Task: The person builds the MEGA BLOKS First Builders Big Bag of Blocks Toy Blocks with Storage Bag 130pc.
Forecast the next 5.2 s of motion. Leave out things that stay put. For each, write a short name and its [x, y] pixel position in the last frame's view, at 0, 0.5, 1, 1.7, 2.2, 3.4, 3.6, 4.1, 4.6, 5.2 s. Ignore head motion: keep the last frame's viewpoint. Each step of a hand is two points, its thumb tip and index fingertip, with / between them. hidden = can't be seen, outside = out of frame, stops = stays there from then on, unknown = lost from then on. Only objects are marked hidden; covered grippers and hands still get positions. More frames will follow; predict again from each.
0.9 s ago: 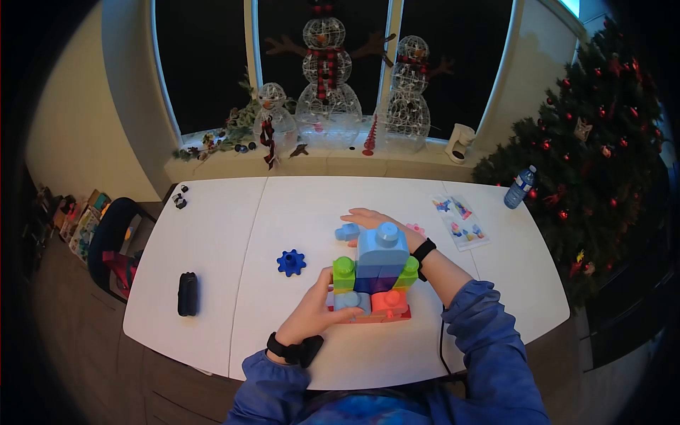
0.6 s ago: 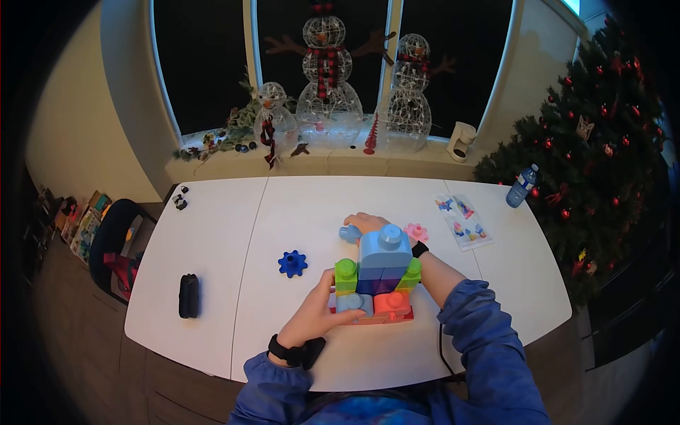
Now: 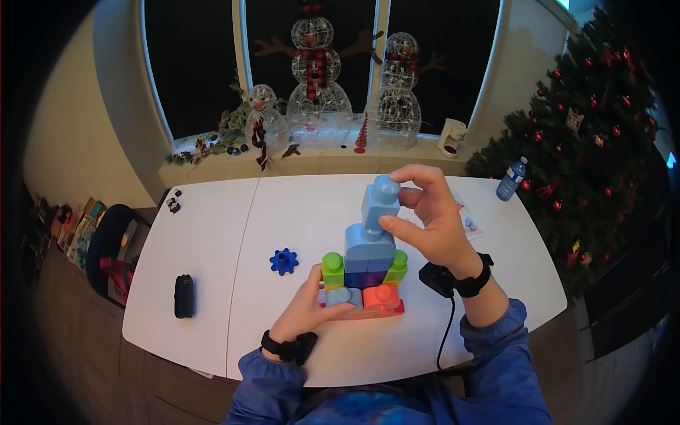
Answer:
dark blue gear block: [284, 261] [284, 261] [284, 261] [286, 279] [342, 313] [344, 305] stops
pink gear block: [405, 229] [405, 229] [405, 229] [405, 229] [405, 229] [405, 229] [402, 228] [432, 246] [381, 310] [380, 307]
left hand: [353, 307]/[337, 267] [351, 307]/[336, 268] [315, 277]/[302, 244] [294, 290]/[284, 275] [348, 327]/[332, 296] [347, 292]/[339, 246] [350, 281]/[350, 258] [351, 282]/[357, 260] stops
right hand: [382, 225]/[390, 175] [380, 245]/[385, 201] [387, 261]/[390, 246] [387, 261]/[389, 245] [387, 260]/[390, 244] [401, 220]/[397, 209] [400, 232]/[404, 221] [430, 253]/[440, 246] [385, 323]/[391, 318] [381, 321]/[392, 317]

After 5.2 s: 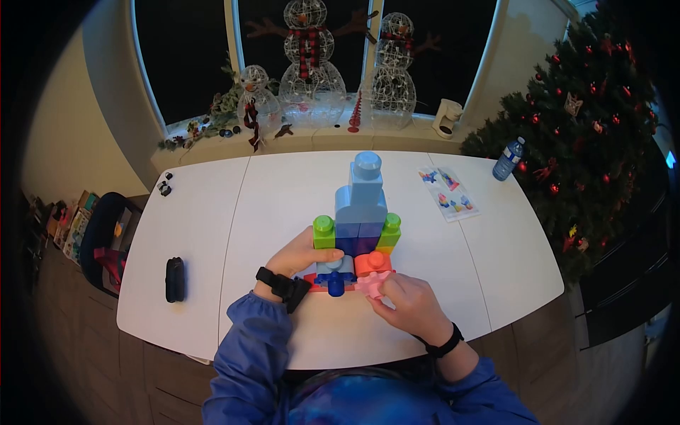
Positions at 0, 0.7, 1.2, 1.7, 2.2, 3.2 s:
small light blue block: [367, 172] [367, 172] [364, 154] [361, 145] stops
dark blue gear block: [336, 283] [336, 283] [335, 261] [335, 252] stops
pink gear block: [373, 284] [376, 277] [374, 261] [372, 250] stops
multicolored block tower: [357, 242] [357, 240] [357, 222] [354, 214] stops
left hand: [343, 256]/[349, 237] [330, 269]/[326, 207] [334, 262]/[316, 207] [273, 258]/[236, 208] unknown
right hand: [375, 298]/[386, 294] [384, 290]/[398, 262] [371, 271]/[390, 207] [438, 251]/[463, 196] [615, 332]/[624, 317] [606, 316]/[617, 303]

